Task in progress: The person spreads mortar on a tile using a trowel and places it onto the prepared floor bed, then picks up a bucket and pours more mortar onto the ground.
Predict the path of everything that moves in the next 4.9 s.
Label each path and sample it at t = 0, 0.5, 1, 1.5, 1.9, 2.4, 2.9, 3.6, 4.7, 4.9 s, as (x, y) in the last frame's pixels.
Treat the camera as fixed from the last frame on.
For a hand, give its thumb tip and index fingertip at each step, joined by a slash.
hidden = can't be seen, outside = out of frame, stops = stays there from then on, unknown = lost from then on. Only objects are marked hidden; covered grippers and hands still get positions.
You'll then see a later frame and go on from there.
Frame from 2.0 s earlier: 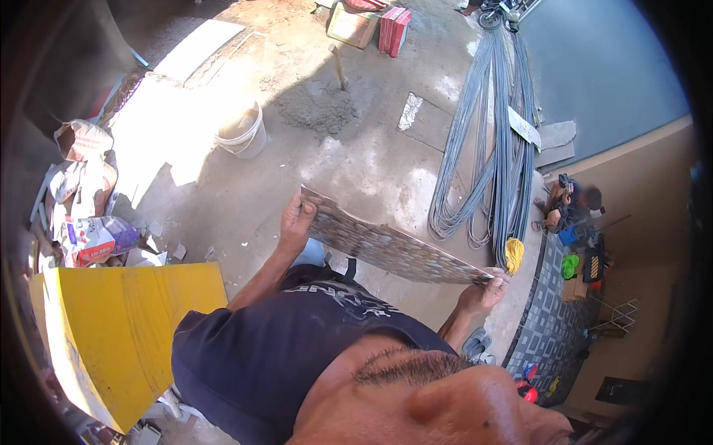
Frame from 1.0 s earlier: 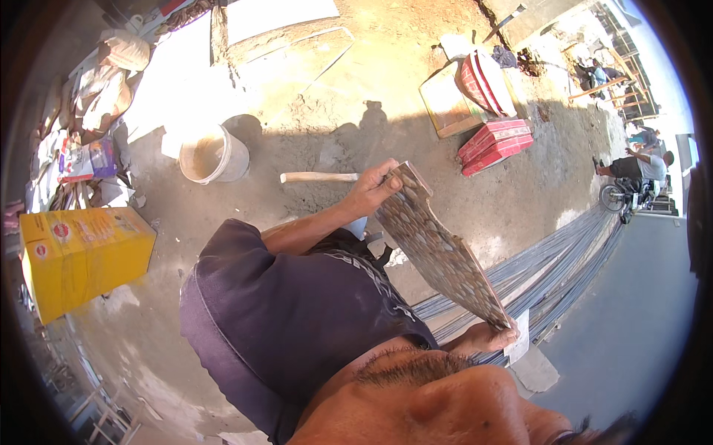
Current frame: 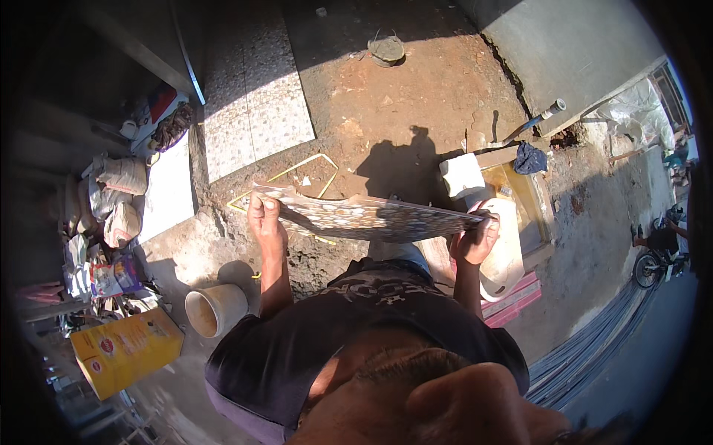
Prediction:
pebble-patterned notched tile: (373, 218) (376, 24) outside outside outside outside outside outside stops
wooden-handled trowel: hidden hidden hidden hidden outside outside (349, 1) outside stops
left hand: (270, 200)/(277, 191) (317, 2)/(316, 14) outside outside outside outside outside outside/(322, 1) outside outside
right hand: (491, 219)/(481, 215) (451, 29)/(443, 33) outside outside outside outside (348, 3)/(344, 2) outside stops

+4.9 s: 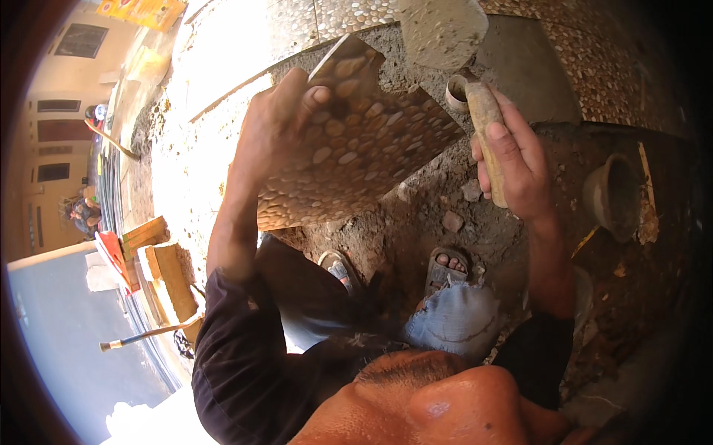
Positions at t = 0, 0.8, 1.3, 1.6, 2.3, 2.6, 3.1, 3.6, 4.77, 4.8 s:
pebble-patterned notched tile: (350, 142) (350, 142) (360, 137) (360, 137) (361, 139) (360, 139) (363, 140) stops
wooden-handled trowel: (455, 61) (445, 98) (476, 110) (453, 107) (462, 100) (441, 103) (444, 103) (486, 105) (464, 119) (462, 121)
left hand: (331, 100)/(305, 98) (338, 102)/(312, 102) (347, 97)/(320, 101) (351, 99)/(322, 103) (351, 96)/(326, 101) (352, 99)/(326, 103) (357, 102)/(331, 107) (356, 103)/(327, 103) stops
right hand: (497, 122)/(477, 92) (486, 147)/(457, 134) (491, 150)/(461, 136) (485, 159)/(455, 146) (495, 162)/(494, 120) (491, 159)/(488, 120) (498, 155)/(494, 114) (511, 163)/(491, 142) (503, 171)/(481, 150) (501, 172)/(479, 151)

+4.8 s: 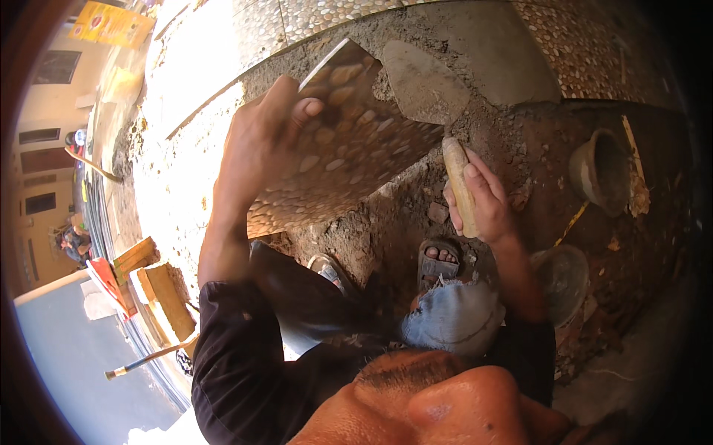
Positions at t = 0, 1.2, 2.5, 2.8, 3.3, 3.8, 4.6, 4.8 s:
wooden-handled trowel: (438, 109) (481, 96) (461, 97) (436, 115) (458, 107) (429, 95) (455, 78) (462, 75)
left hand: (320, 106)/(292, 108) (328, 101)/(302, 101) (326, 100)/(299, 102) (325, 105)/(297, 106) (328, 100)/(301, 103) (343, 113)/(311, 108) (343, 106)/(316, 105) (347, 109)/(321, 101)
right hand: (484, 158)/(459, 138) (492, 160)/(466, 139) (483, 157)/(459, 137) (487, 161)/(462, 140) (484, 171)/(475, 138) (488, 151)/(485, 106) (488, 146)/(485, 110) (494, 146)/(492, 113)

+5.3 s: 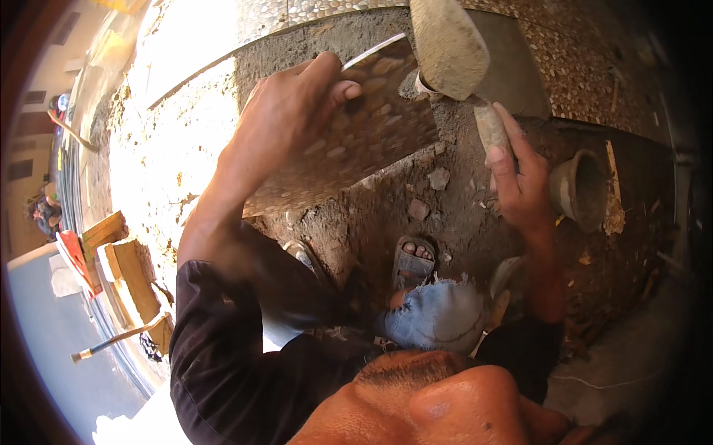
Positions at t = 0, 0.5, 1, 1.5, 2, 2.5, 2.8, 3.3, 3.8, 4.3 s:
pebble-patterned notched tile: (354, 131) (357, 133) (369, 134) (376, 135) (385, 129) (382, 130) (383, 129) (383, 131) (378, 133) (377, 131)
wooden-handled trowel: (460, 83) (442, 91) (444, 98) (462, 108) (481, 118) (453, 131) (480, 122) (467, 124) (443, 130) (458, 125)
left hand: (360, 87)/(324, 86) (368, 96)/(336, 84) (375, 97)/(352, 88) (388, 93)/(366, 86) (390, 90)/(360, 83) (387, 90)/(359, 84) (386, 90)/(356, 86) (386, 87)/(359, 85) (383, 94)/(357, 89) (377, 90)/(349, 87)
right hand: (486, 152)/(487, 115) (483, 154)/(483, 117) (487, 153)/(490, 120) (493, 163)/(481, 143) (484, 179)/(463, 163) (474, 186)/(453, 166) (482, 178)/(464, 158) (482, 177)/(459, 160) (465, 184)/(441, 168) (476, 178)/(453, 163)

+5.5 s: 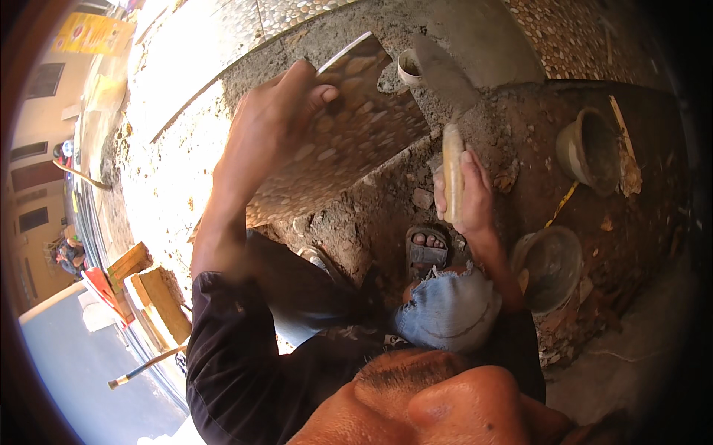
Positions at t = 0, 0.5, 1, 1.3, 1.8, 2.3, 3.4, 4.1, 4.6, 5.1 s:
wooden-handled trowel: (452, 98) (418, 110) (422, 105) (454, 95) (430, 104) (413, 110) (426, 75) (443, 61) (428, 71) (411, 80)
right hand: (469, 153)/(447, 138) (456, 162)/(430, 149) (449, 159)/(427, 144) (458, 152)/(437, 136) (459, 153)/(435, 140) (445, 162)/(421, 148) (466, 134)/(464, 104) (467, 130)/(463, 101) (461, 133)/(458, 107) (460, 129)/(458, 104)

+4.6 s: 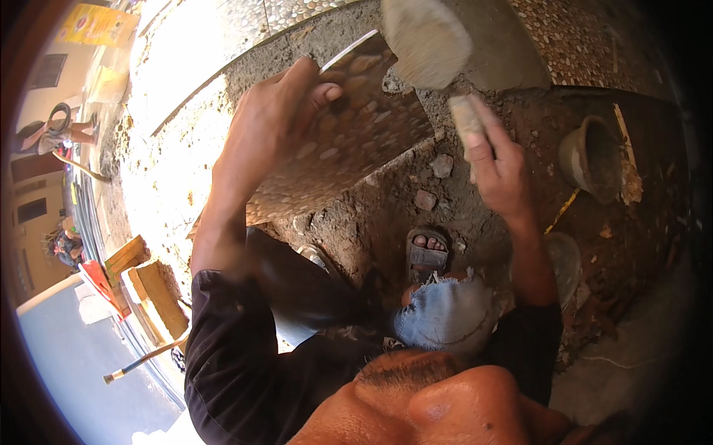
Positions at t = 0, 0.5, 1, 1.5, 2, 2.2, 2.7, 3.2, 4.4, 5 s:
pebble-patterned notched tile: (343, 131) (339, 132) (324, 127) (327, 128) (327, 130) (329, 129) (329, 130) (326, 132) (329, 133) (332, 131)
wooden-handled trowel: (437, 73) (420, 81) (400, 73) (400, 73) (397, 77) (397, 74) (395, 79) (403, 76) (407, 74) (403, 81)
left hand: (336, 90)/(308, 91) (331, 85)/(305, 91) (314, 75)/(277, 80) (316, 74)/(282, 82) (318, 78)/(287, 82) (319, 71)/(287, 85) (323, 76)/(291, 83) (319, 80)/(288, 84) (321, 82)/(293, 85) (326, 78)/(294, 86)
right hand: (469, 138)/(466, 110) (468, 133)/(466, 107) (447, 134)/(436, 104) (450, 129)/(440, 101) (443, 134)/(437, 104) (445, 137)/(442, 108) (447, 137)/(444, 103) (450, 135)/(436, 108) (454, 138)/(443, 114) (462, 136)/(457, 107)

